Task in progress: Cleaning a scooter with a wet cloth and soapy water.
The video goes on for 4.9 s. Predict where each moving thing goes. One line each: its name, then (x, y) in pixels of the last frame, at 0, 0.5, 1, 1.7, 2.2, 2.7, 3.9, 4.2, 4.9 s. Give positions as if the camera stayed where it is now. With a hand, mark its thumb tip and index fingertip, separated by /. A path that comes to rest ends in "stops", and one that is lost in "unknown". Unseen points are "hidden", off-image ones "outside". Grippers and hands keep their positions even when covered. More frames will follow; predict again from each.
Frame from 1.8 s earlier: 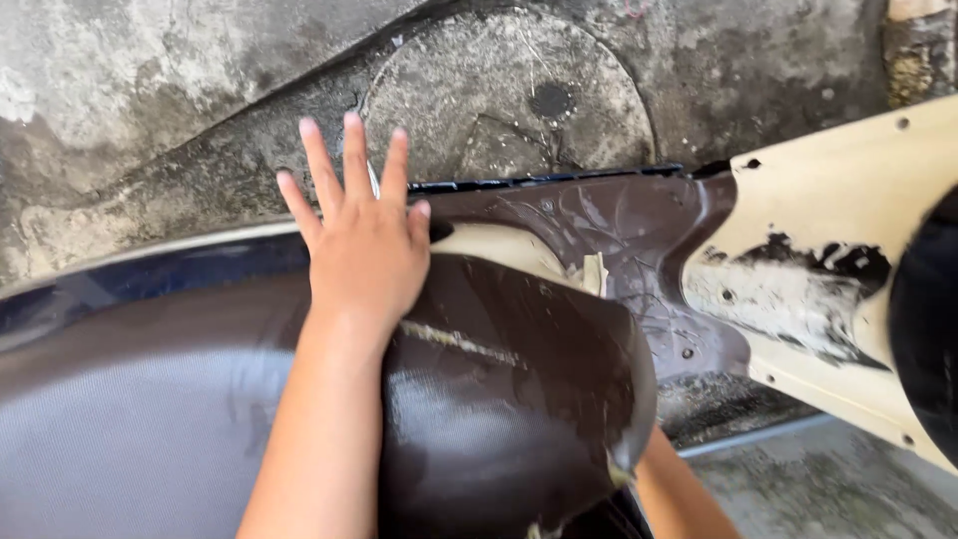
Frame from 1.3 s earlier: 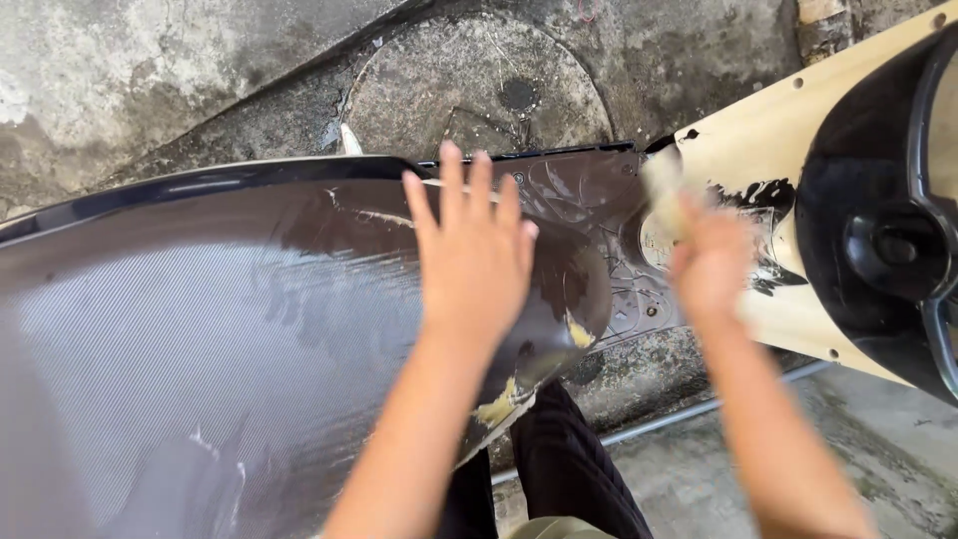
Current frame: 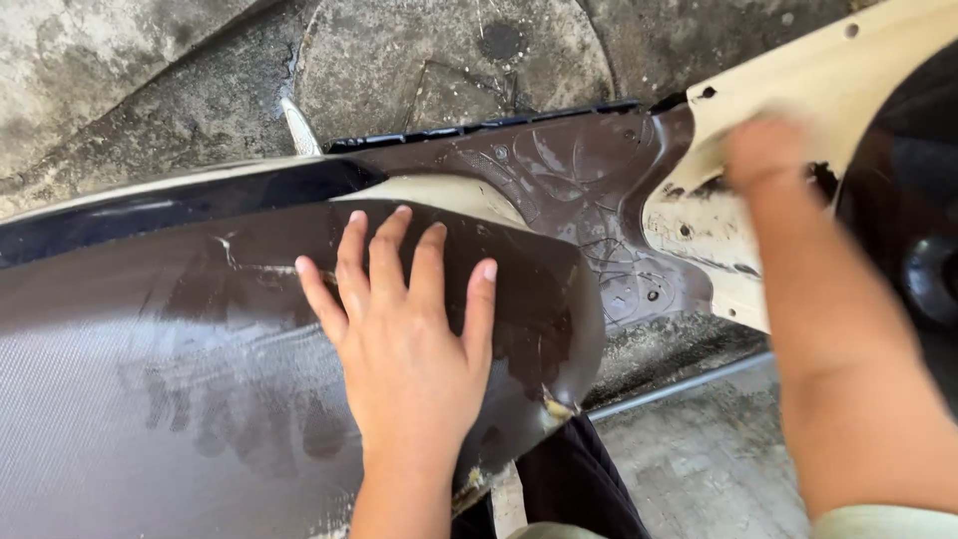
beige-grey cleaning cloth: (756, 138) (716, 126) (769, 117) (642, 233) (727, 279) (686, 358) outside outside (838, 304)
right hand: (750, 148)/(760, 133) (704, 152)/(714, 125) (742, 132)/(764, 93) (661, 261)/(643, 241) (757, 317)/(736, 280) (718, 369)/(736, 350) outside outside (836, 344)/(826, 314)

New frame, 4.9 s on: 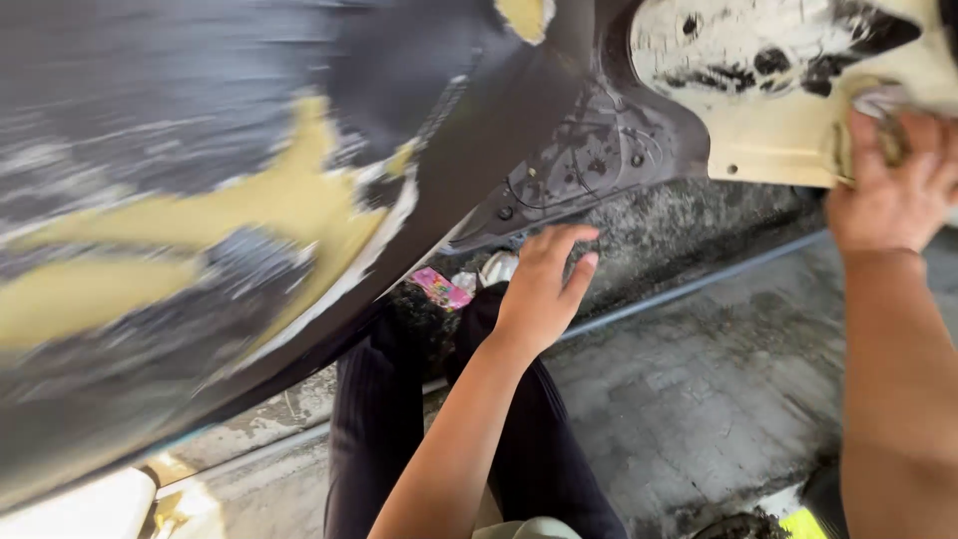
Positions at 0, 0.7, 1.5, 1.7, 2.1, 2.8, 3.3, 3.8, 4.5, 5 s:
beige-grey cleaning cloth: (871, 132) (744, 94) (945, 156) outside outside (881, 317) outside outside outside outside
left hand: (593, 261)/(592, 237) (588, 236)/(586, 218) (574, 266)/(572, 249) (583, 267)/(580, 248) (592, 317)/(590, 299) (499, 456)/(487, 405) outside outside outside outside
right hand: (862, 188)/(857, 144) (722, 121)/(696, 106) unknown

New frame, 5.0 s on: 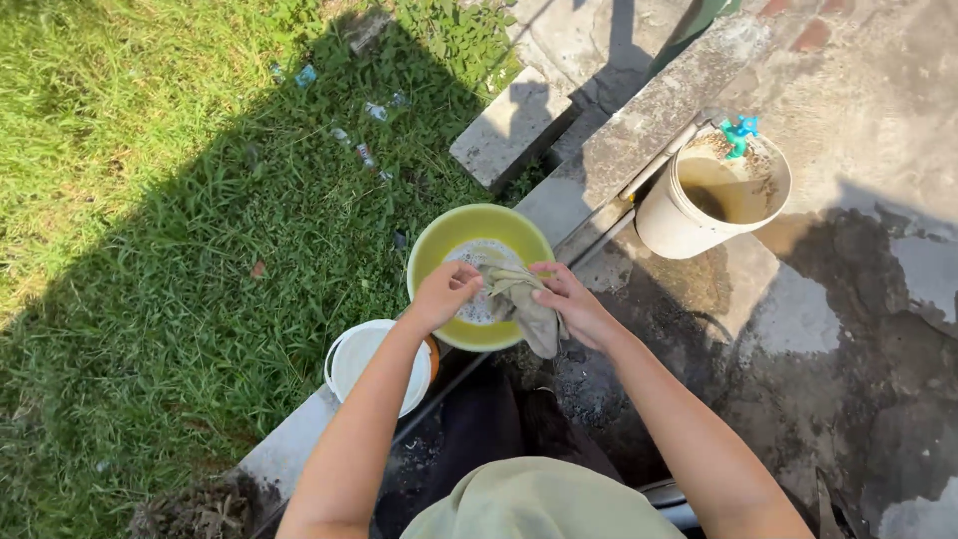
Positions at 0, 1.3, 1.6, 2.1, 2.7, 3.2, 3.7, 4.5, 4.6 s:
beige-grey cleaning cloth: (522, 302) (481, 274) (488, 276) (484, 286) (499, 282) (505, 263) (632, 339) outside outside
left hand: (484, 293)/(481, 285) (478, 292)/(468, 278) (480, 296)/(466, 287) (471, 267)/(497, 271) (484, 267)/(499, 273) (480, 245)/(502, 247) (645, 281)/(638, 288) outside outside
right hand: (534, 292)/(531, 270) (485, 281)/(480, 250) (482, 307)/(472, 273) (484, 290)/(476, 272) (481, 276)/(490, 274) (489, 262)/(502, 256) (646, 333)/(652, 316) outside outside

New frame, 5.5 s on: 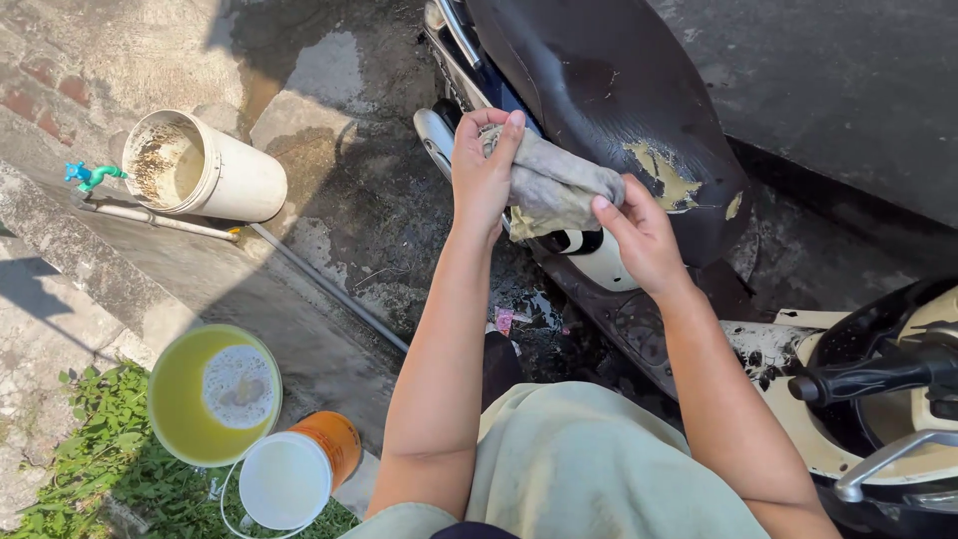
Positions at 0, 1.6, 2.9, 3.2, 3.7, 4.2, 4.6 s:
beige-grey cleaning cloth: (554, 186) (737, 403) outside outside outside outside outside
left hand: (517, 116)/(509, 119) (751, 364)/(747, 317) outside outside outside outside outside
right hand: (597, 202)/(588, 187) outside outside outside outside outside outside

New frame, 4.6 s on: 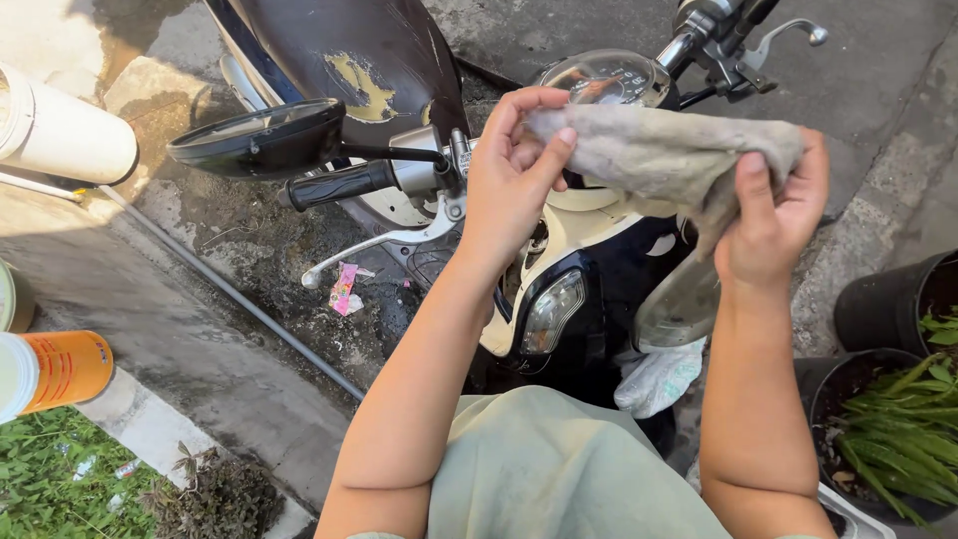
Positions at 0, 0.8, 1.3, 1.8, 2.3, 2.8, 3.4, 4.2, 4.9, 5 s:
beige-grey cleaning cloth: (674, 157) (635, 141) (610, 67) (617, 141) (629, 189) (618, 252) (718, 180) (658, 229) (739, 223) (763, 276)
left hand: (567, 133)/(559, 97) (529, 161)/(505, 124) (536, 166)/(534, 142) (544, 172)/(544, 139) (551, 178)/(547, 145) (549, 178)/(551, 139) (556, 181)/(557, 138) (553, 186)/(553, 149) (688, 289)/(682, 232) (690, 287)/(682, 229)
right hand: (742, 158)/(753, 149) (562, 160)/(547, 105) (610, 61)/(637, 68) (595, 163)/(590, 141) (556, 214)/(553, 192) (532, 269)/(536, 256) (709, 217)/(722, 171) (634, 255)/(628, 231) (750, 244)/(743, 227) (753, 293)/(757, 271)

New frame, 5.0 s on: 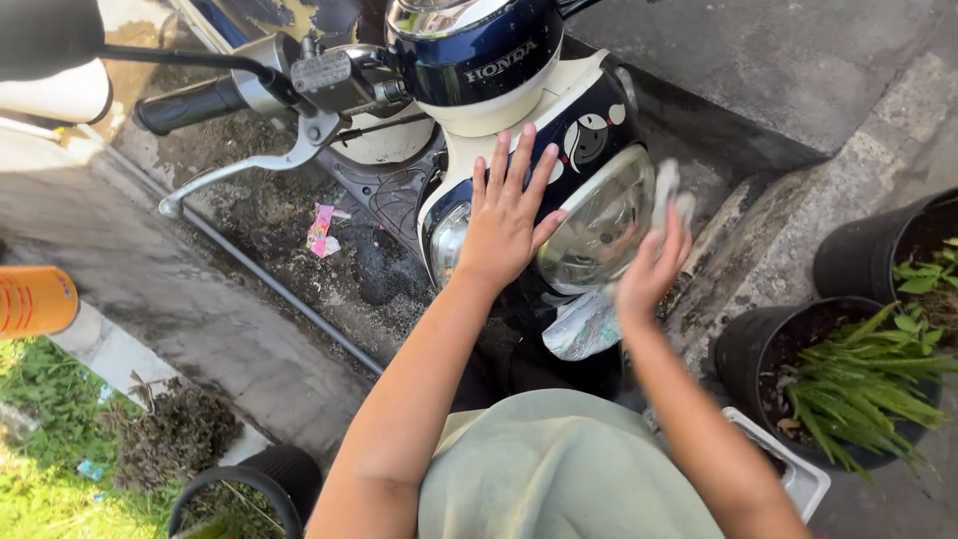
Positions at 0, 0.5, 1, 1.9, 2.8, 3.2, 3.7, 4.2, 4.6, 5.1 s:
beige-grey cleaning cloth: (669, 201) (555, 156) (483, 312) (499, 311) (501, 303) (512, 255) (594, 192) (550, 209) (662, 181) (592, 55)
left hand: (565, 209)/(550, 143) (477, 214)/(450, 156) (363, 337)/(342, 321) (372, 379)/(358, 367) (473, 345)/(477, 339) (539, 326)/(555, 313) (519, 303)/(524, 294) (530, 248)/(517, 203) (570, 194)/(562, 130) (572, 166)/(572, 103)
right hand: (656, 219)/(665, 195) (529, 196)/(514, 169) (478, 335)/(449, 329) (491, 329)/(474, 317) (508, 320)/(490, 321) (532, 272)/(525, 257) (601, 219)/(619, 191) (546, 228)/(524, 204) (653, 196)/(664, 171) (615, 83)/(621, 59)

